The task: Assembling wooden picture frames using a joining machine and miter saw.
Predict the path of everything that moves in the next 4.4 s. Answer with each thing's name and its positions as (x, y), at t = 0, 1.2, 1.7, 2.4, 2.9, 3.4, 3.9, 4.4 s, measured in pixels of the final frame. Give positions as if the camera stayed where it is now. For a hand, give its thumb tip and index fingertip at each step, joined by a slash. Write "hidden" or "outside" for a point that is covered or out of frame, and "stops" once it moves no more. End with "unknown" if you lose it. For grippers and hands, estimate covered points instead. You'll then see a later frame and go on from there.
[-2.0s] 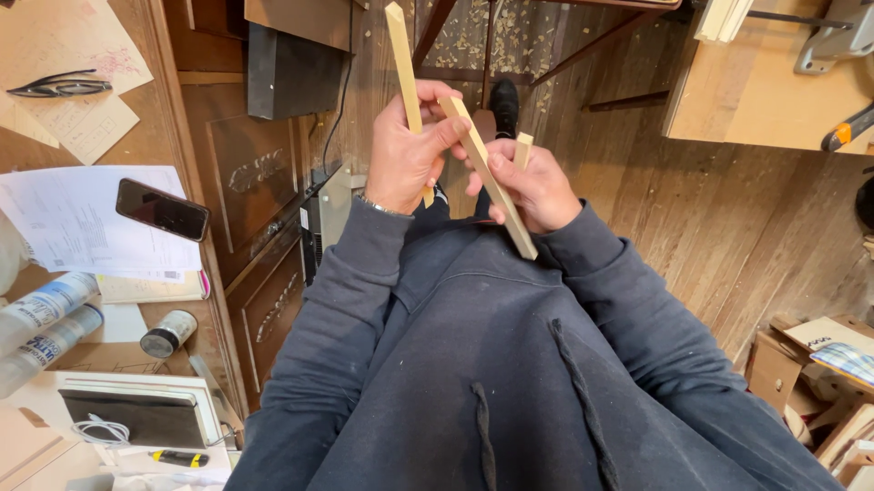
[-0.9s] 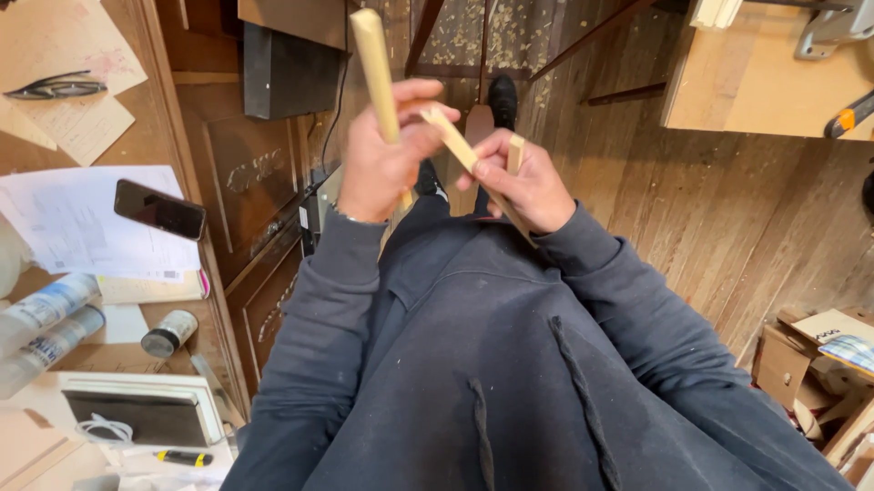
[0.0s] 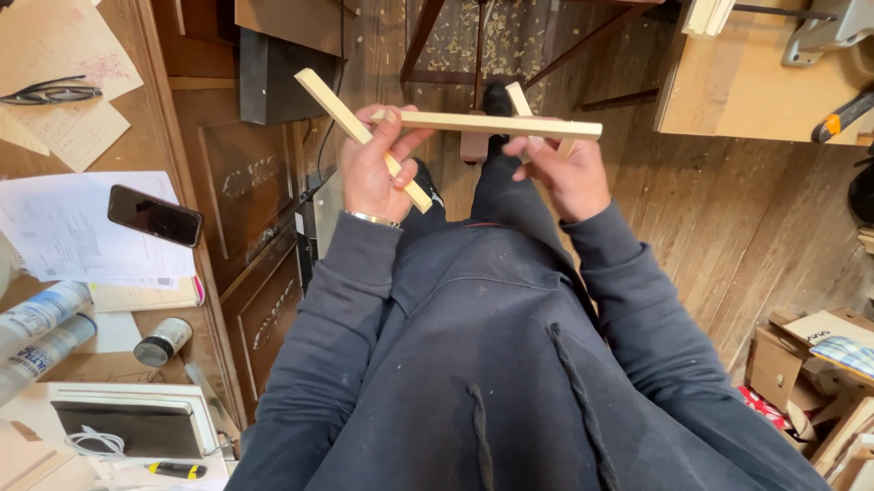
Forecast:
bunch of long pale wooden frame strips: (457, 125) (485, 140) (469, 185) (450, 151) (449, 155) (441, 156) (468, 185) (540, 106)
short pale wooden strip: (524, 112) (535, 85) (487, 167) (510, 191) (502, 195) (483, 200) (478, 153) (701, 83)
left hand: (386, 111)/(387, 109) (463, 170)/(466, 169) (447, 180)/(448, 178) (421, 115)/(406, 85) (426, 114)/(413, 89) (412, 111)/(397, 86) (456, 183)/(449, 181) (513, 124)/(509, 98)
right hand: (536, 141)/(525, 127) (509, 126)/(507, 125) (485, 193)/(503, 183) (473, 194)/(478, 194) (473, 195)/(480, 200) (466, 206)/(487, 193) (494, 182)/(505, 182) (674, 99)/(680, 95)

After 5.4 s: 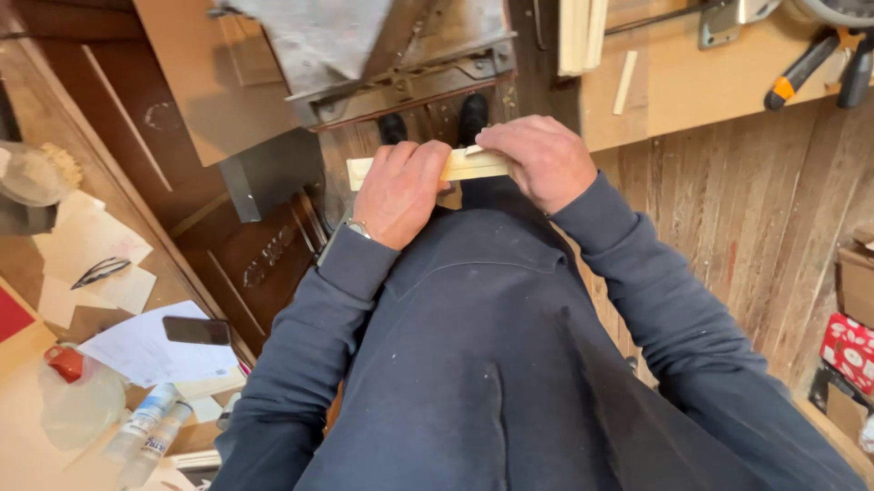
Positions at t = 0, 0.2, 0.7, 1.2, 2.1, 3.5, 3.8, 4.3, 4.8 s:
bunch of long pale wooden frame strips: (451, 165) (409, 157) (258, 130) (224, 92) (289, 86) (297, 88) (281, 90) stops
left hand: (449, 183)/(447, 155) (409, 182)/(409, 146) (267, 153)/(251, 119) (244, 115)/(220, 78) (254, 111)/(244, 88) (253, 113)/(244, 92) (251, 118)/(243, 91) (250, 118)/(256, 92) (249, 111)/(250, 90)
right hand: (501, 158)/(483, 141) (455, 162)/(441, 150) (296, 137)/(279, 115) (246, 111)/(220, 76) (248, 127)/(244, 77) (251, 132)/(255, 106) (254, 136)/(242, 75) (257, 140)/(261, 77) (256, 157)/(249, 78)

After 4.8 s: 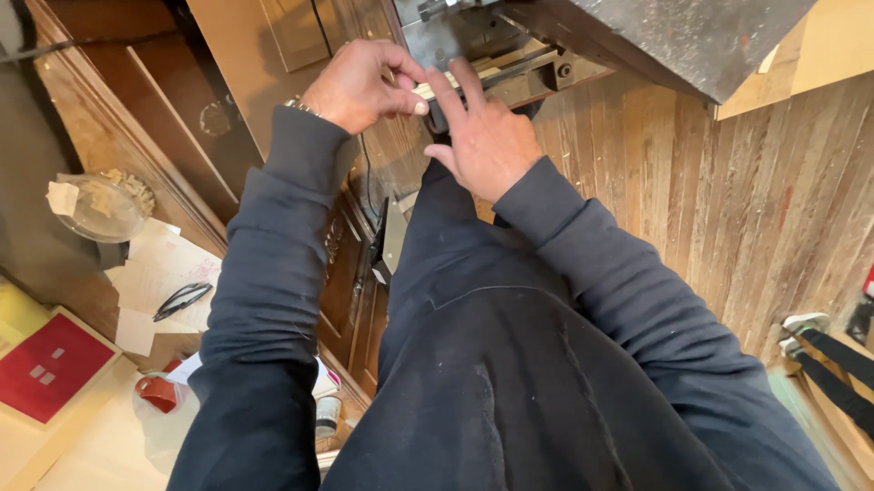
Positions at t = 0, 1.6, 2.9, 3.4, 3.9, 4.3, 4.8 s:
bunch of long pale wooden frame strips: (464, 76) (411, 78) (390, 62) (397, 62) stops
left hand: (423, 106)/(418, 82) (364, 81)/(369, 60) (359, 84)/(380, 60) (369, 81)/(390, 58) stops
right hand: (429, 156)/(437, 70) (417, 137)/(429, 56) (390, 128)/(408, 39) (394, 120)/(415, 40) (394, 120)/(420, 40) stops

